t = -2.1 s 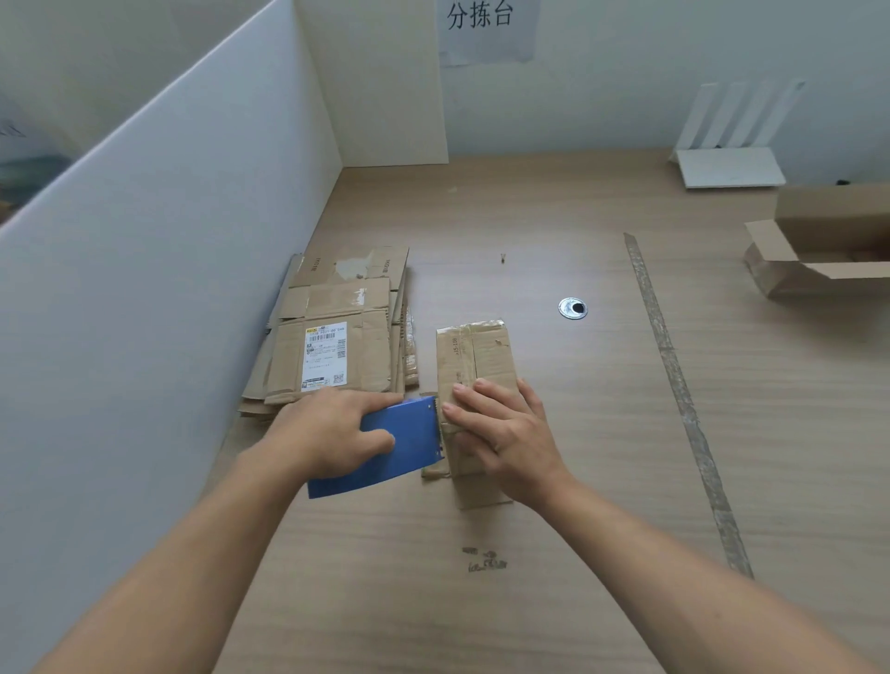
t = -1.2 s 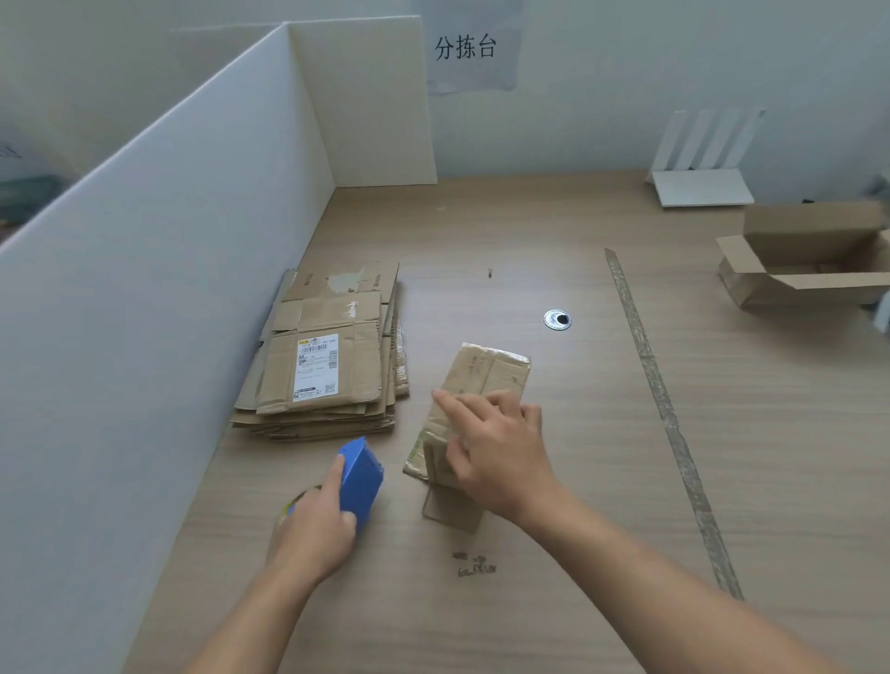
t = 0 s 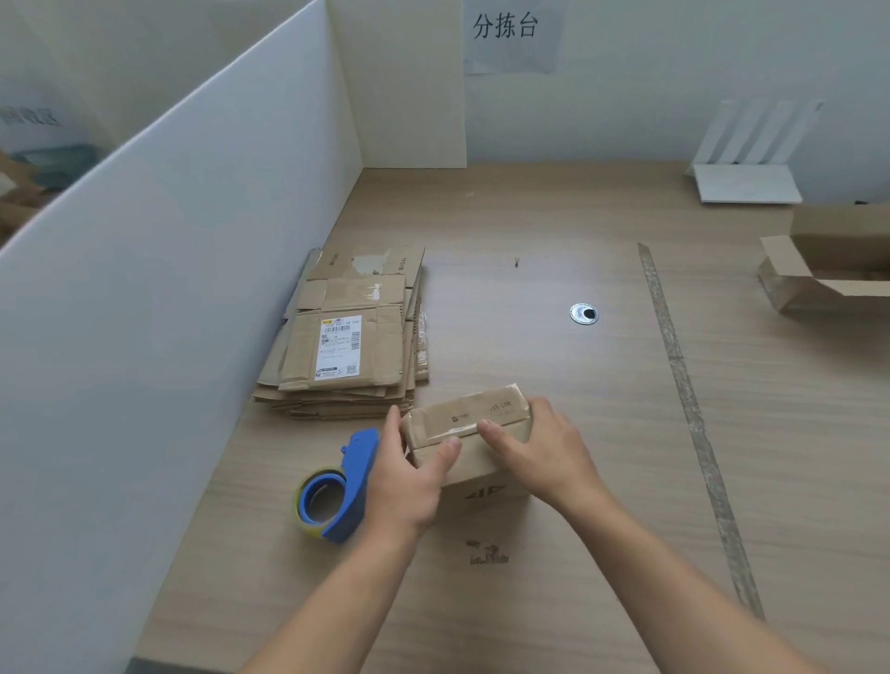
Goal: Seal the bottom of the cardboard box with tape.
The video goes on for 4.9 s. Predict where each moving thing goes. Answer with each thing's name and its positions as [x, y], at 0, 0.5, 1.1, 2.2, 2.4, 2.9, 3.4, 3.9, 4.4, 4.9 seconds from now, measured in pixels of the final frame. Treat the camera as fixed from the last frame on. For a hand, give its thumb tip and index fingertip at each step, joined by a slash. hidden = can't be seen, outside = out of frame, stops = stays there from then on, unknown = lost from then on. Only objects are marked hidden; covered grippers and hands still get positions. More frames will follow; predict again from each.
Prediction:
cardboard box with logo and 7786 label: [470, 447] [473, 447] [476, 452] [467, 458] [467, 459] [454, 463] [461, 460] [462, 447] [461, 443] [502, 436]
left hand: [458, 437]/[396, 404] [452, 421]/[414, 398] [421, 421]/[410, 395] [417, 397]/[430, 399] [423, 439]/[417, 394] [406, 427]/[408, 411] [415, 462]/[400, 428] [434, 460]/[413, 423] [429, 463]/[402, 428] [457, 442]/[430, 386]
right hand: [482, 418]/[511, 417] [495, 414]/[526, 423] [526, 412]/[534, 437] [519, 401]/[508, 424] [519, 400]/[515, 431] [509, 435]/[503, 405] [526, 462]/[524, 431] [511, 457]/[523, 415] [519, 455]/[522, 416] [570, 379]/[575, 377]

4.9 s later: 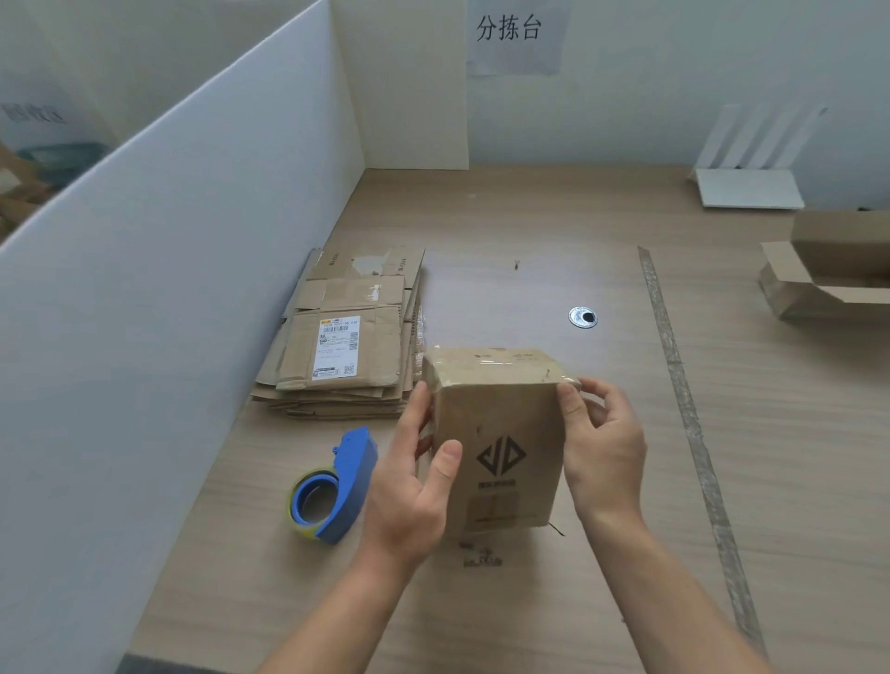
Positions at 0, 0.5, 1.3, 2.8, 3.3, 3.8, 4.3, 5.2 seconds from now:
cardboard box with logo and 7786 label: [495, 439] [471, 449] [473, 441] [482, 450] [493, 414] [493, 397] [503, 446] [484, 468]
left hand: [450, 445]/[423, 389] [437, 414]/[415, 372] [412, 408]/[399, 376] [420, 443]/[414, 416] [444, 425]/[435, 402] [418, 423]/[426, 414] [448, 443]/[444, 389] [438, 450]/[427, 407]
right hand: [564, 383]/[569, 381] [532, 430]/[547, 395] [501, 476]/[511, 360] [528, 442]/[526, 419] [524, 456]/[513, 424] [511, 454]/[507, 426] [552, 410]/[547, 407] [518, 452]/[521, 423]

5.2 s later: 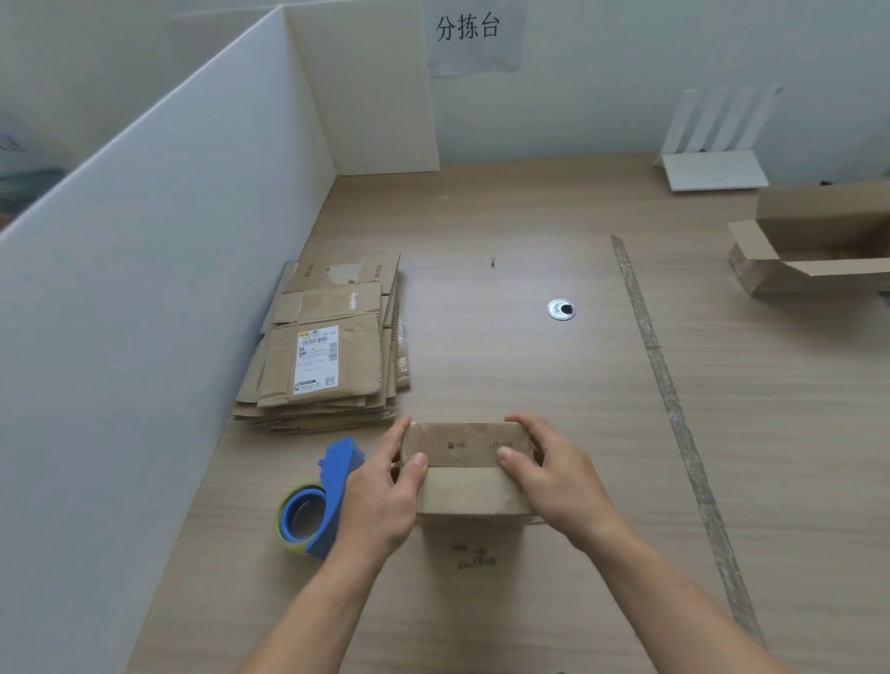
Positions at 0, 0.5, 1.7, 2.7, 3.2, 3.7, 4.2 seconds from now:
cardboard box with logo and 7786 label: [467, 470] [471, 461] [477, 439] [465, 435] [460, 454] [453, 465] [462, 481]
left hand: [421, 455]/[407, 413] [439, 482]/[410, 432] [430, 367]/[420, 344] [399, 419]/[411, 391] [367, 423]/[390, 409] [352, 443]/[342, 408] [411, 498]/[409, 454]
right hand: [500, 451]/[501, 422] [509, 479]/[519, 426] [498, 429]/[533, 365] [545, 408]/[526, 403] [563, 391]/[535, 403] [543, 430]/[550, 381] [512, 468]/[507, 405]

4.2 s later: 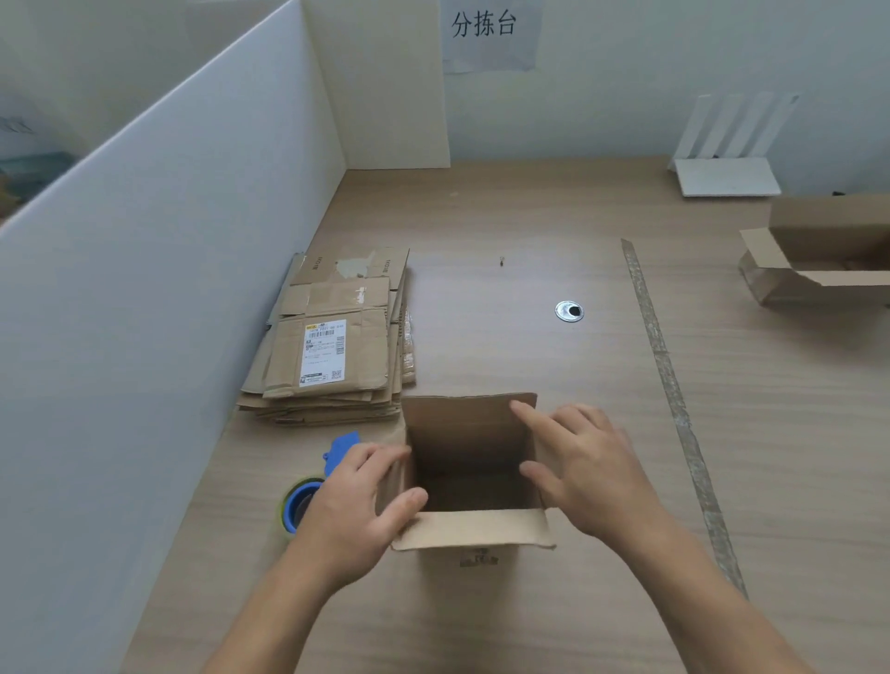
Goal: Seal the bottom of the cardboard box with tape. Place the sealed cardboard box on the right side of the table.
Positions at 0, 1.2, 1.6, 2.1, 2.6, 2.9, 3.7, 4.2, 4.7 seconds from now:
cardboard box with logo and 7786 label: [470, 479] [478, 477] [488, 455] [511, 460] [695, 447] [765, 427] [680, 263] [696, 245] [717, 230]
left hand: [420, 494]/[417, 451] [424, 532]/[424, 510] [436, 527]/[435, 485] [428, 501]/[430, 461] [570, 431]/[570, 408] [643, 388]/[637, 372] [701, 250]/[683, 243] [716, 238]/[697, 233] [686, 244]/[675, 233]
right hand: [521, 468]/[517, 405] [543, 416]/[522, 425] [467, 500]/[455, 458] [491, 544]/[495, 514] [682, 523]/[697, 486] [784, 467]/[788, 431] [716, 268]/[715, 251] [729, 247]/[724, 225] [732, 241]/[730, 239]

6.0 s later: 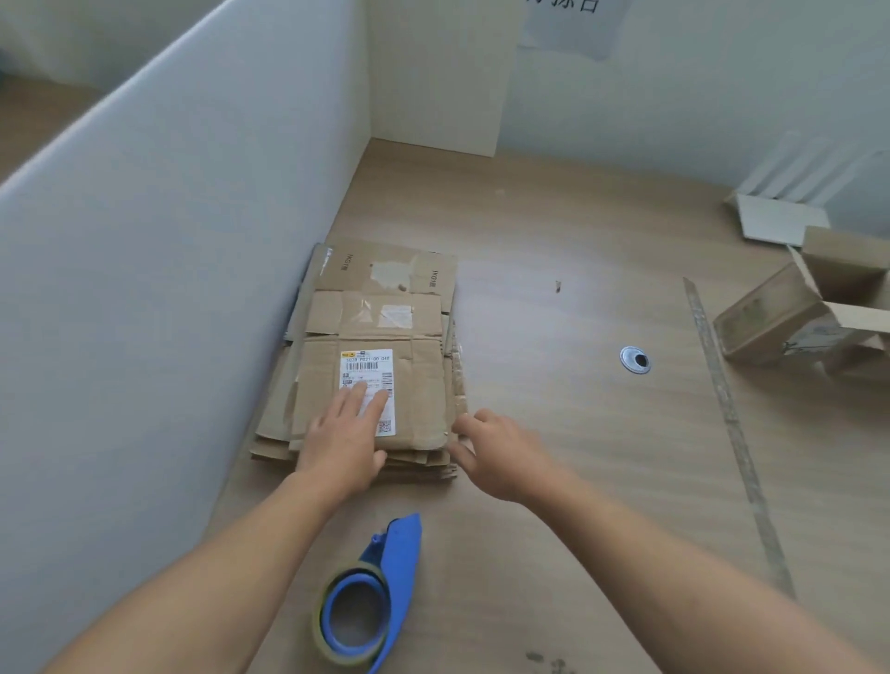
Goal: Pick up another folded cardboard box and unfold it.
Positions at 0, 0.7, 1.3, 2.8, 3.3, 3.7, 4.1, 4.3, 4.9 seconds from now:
cardboard box with white shipping label: [373, 372] [372, 350] [543, 440] [552, 602] [546, 606] [543, 614] [542, 581] [555, 589] [569, 625]
left hand: [386, 445]/[383, 383] [366, 416]/[384, 378] [494, 500]/[512, 463] [511, 650]/[510, 555] outside/[533, 643] outside/[495, 627] outside/[494, 602] outside/[559, 622] outside
right hand: [449, 440]/[453, 427] [489, 454]/[491, 436] [678, 485]/[682, 443] [669, 642]/[686, 615] [670, 673]/[645, 646] outside/[669, 652] [659, 670]/[670, 610] [691, 661]/[696, 631] outside/[708, 668]

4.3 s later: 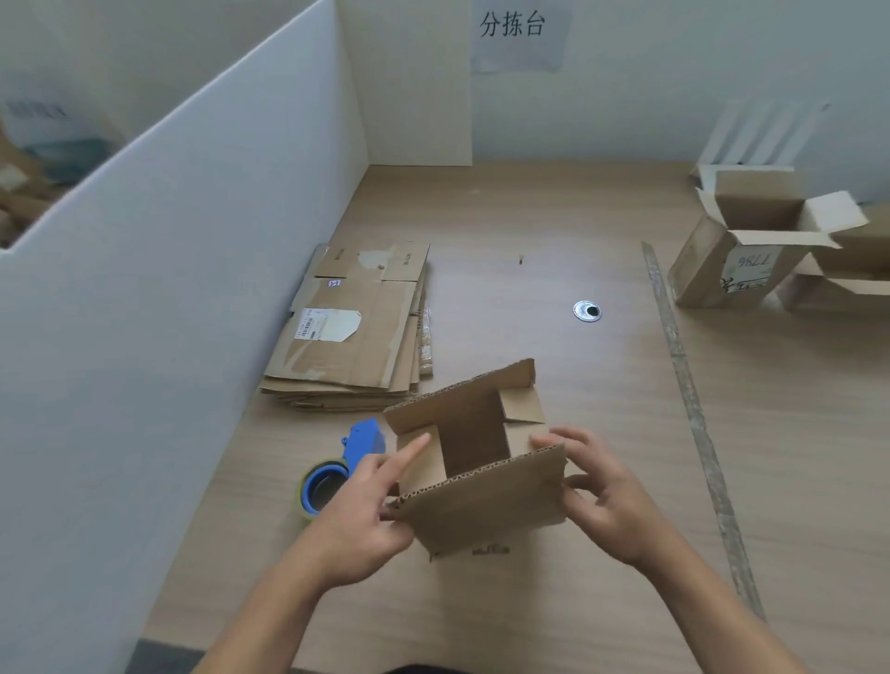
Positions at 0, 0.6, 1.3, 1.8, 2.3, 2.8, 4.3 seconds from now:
cardboard box with white shipping label: [473, 461] [489, 495] [497, 479] [499, 507] [507, 477] [491, 457] [488, 460]
left hand: [408, 522]/[431, 436] [418, 514]/[459, 481] [426, 466]/[432, 437] [448, 527]/[433, 481] [435, 495]/[427, 477] [404, 445]/[417, 451] [451, 468]/[448, 436]
right hand: [550, 481]/[530, 438] [569, 501]/[545, 468] [590, 393]/[586, 407] [558, 511]/[573, 488] [591, 467]/[586, 458] [575, 439]/[564, 421] [518, 489]/[489, 431]

